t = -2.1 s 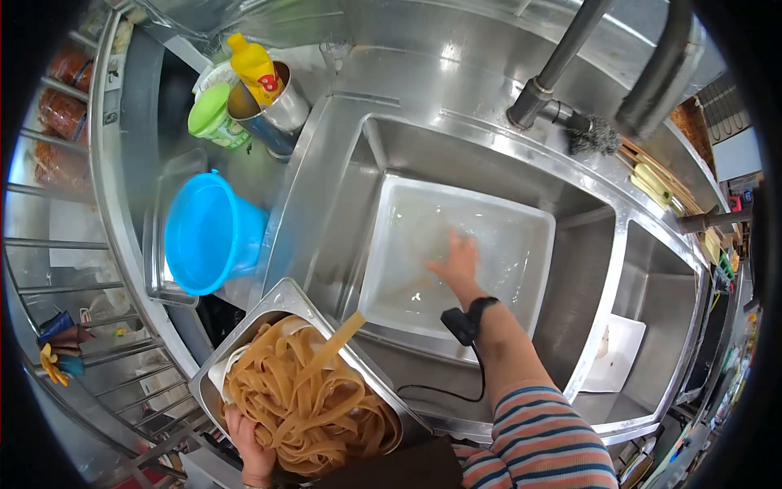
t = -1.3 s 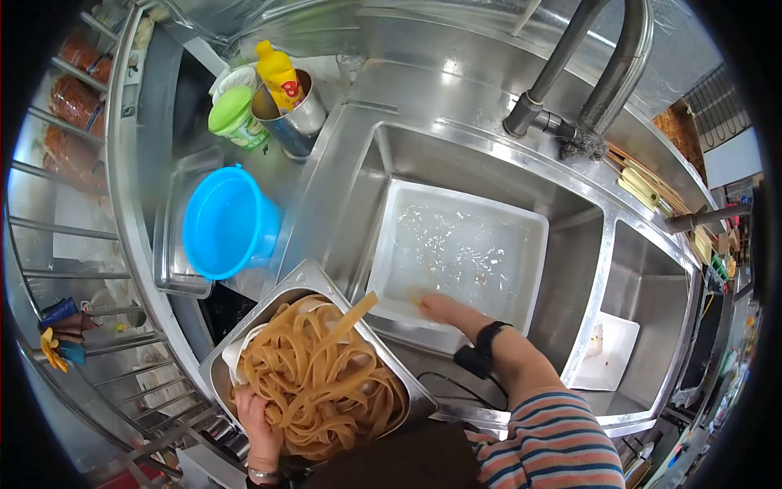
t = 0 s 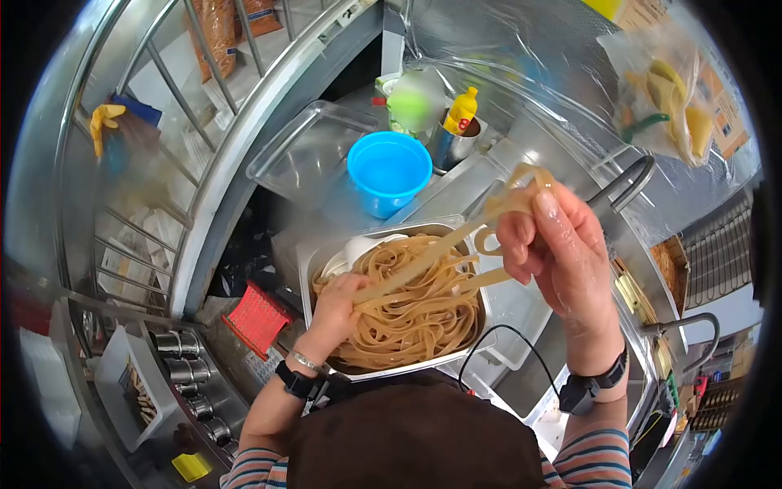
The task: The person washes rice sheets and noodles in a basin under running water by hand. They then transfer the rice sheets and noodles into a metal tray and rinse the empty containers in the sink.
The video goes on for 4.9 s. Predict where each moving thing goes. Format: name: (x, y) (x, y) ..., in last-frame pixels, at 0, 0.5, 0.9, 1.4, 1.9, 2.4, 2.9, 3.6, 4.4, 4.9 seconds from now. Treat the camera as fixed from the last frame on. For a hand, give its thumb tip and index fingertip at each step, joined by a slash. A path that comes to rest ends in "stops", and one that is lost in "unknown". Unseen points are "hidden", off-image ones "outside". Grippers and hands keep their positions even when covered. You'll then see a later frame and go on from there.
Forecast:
rectangular metal tray: (393, 297) (394, 297) (406, 296) (406, 294) (406, 295) (409, 297) (403, 292) (389, 301) stops
white plastic basin: (513, 306) (513, 306) (513, 306) (513, 306) (513, 306) (493, 297) (491, 300) (491, 298) (518, 288) (521, 283)
pile of brown flat noodles: (406, 303) (401, 303) (414, 303) (412, 302) (414, 302) (411, 303) (405, 301) (387, 307) stops
left hand: (359, 306)/(365, 283) (355, 308)/(365, 285) (353, 305)/(364, 287) (358, 302)/(365, 289) (358, 304)/(369, 286) (365, 300)/(371, 284) (340, 311)/(343, 271) (317, 293)/(316, 279) stops
right hand: (548, 189)/(528, 233) (431, 280)/(430, 264) (497, 271)/(477, 274) (556, 203)/(549, 197) (515, 256)/(510, 247) (478, 348)/(476, 340) (474, 348)/(469, 342) (493, 337)/(492, 329) (543, 257)/(557, 278) (553, 256)/(561, 277)

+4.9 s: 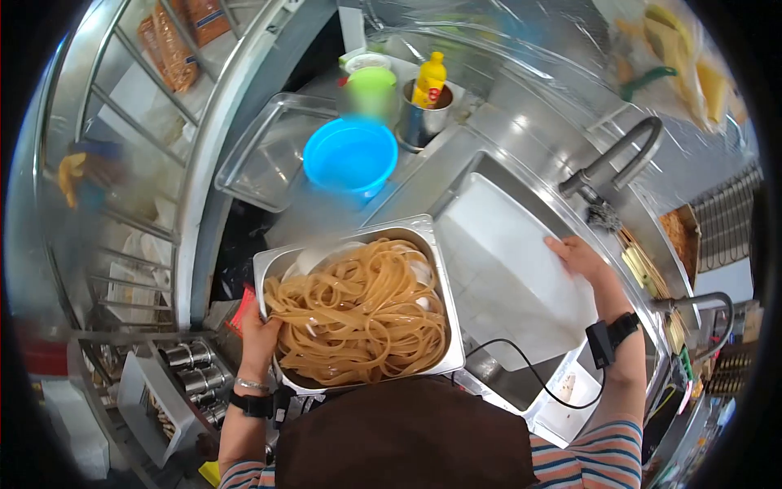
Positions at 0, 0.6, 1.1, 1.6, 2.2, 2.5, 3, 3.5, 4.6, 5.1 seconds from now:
rectangular metal tray: (359, 306) (361, 307) (359, 304) (356, 309) (357, 311) (350, 309) (359, 304) (358, 307) (387, 297) hidden
white plastic basin: (513, 269) (498, 275) (492, 268) (492, 268) (492, 268) (490, 269) (495, 273) (501, 277) (515, 288) hidden
pile of brown flat noodles: (357, 313) (359, 313) (358, 313) (355, 315) (355, 311) (349, 310) (358, 310) (358, 312) (380, 297) hidden
left hand: (284, 313)/(280, 292) (286, 310)/(282, 292) (283, 311)/(278, 296) (277, 327)/(272, 306) (283, 341)/(296, 326) (280, 337)/(294, 328) (282, 343)/(297, 333) (288, 347)/(304, 326) (319, 316)/(332, 315) unknown
right hand: (546, 241)/(558, 261) (498, 331)/(495, 322) (475, 332)/(478, 325) (435, 325)/(442, 292) (486, 324)/(489, 315) (492, 341)/(493, 332) (506, 336)/(513, 333) (542, 359)/(546, 364) (499, 362)/(508, 359) unknown

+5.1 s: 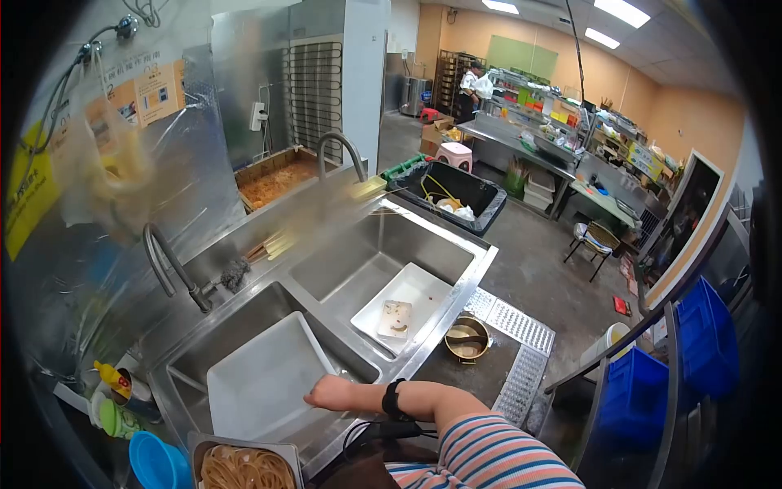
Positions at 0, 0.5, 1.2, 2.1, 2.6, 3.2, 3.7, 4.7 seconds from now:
pile of brown flat noodles: hidden hidden outside (165, 465) (252, 475) outside outside (265, 444)

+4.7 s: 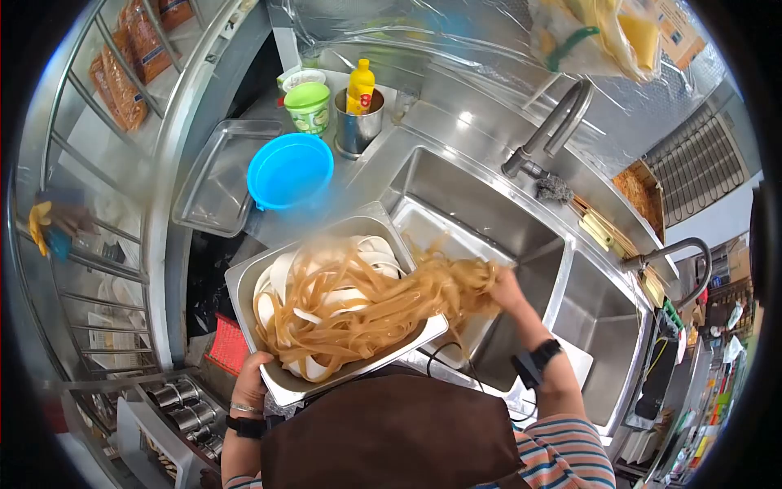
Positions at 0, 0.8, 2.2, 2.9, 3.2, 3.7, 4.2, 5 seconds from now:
pile of brown flat noodles: (397, 302) (446, 274) stops
bunch of white rice sheets: (330, 275) (323, 292) (332, 303) (326, 305) (326, 300) (335, 294) (569, 233) (458, 268)
right hand: (480, 278)/(478, 267) (352, 359)/(304, 335) (466, 277)/(467, 274) (366, 338)/(317, 296) (342, 329)/(286, 311) (360, 286)/(351, 267) (606, 222)/(597, 190) (471, 250)/(470, 242)

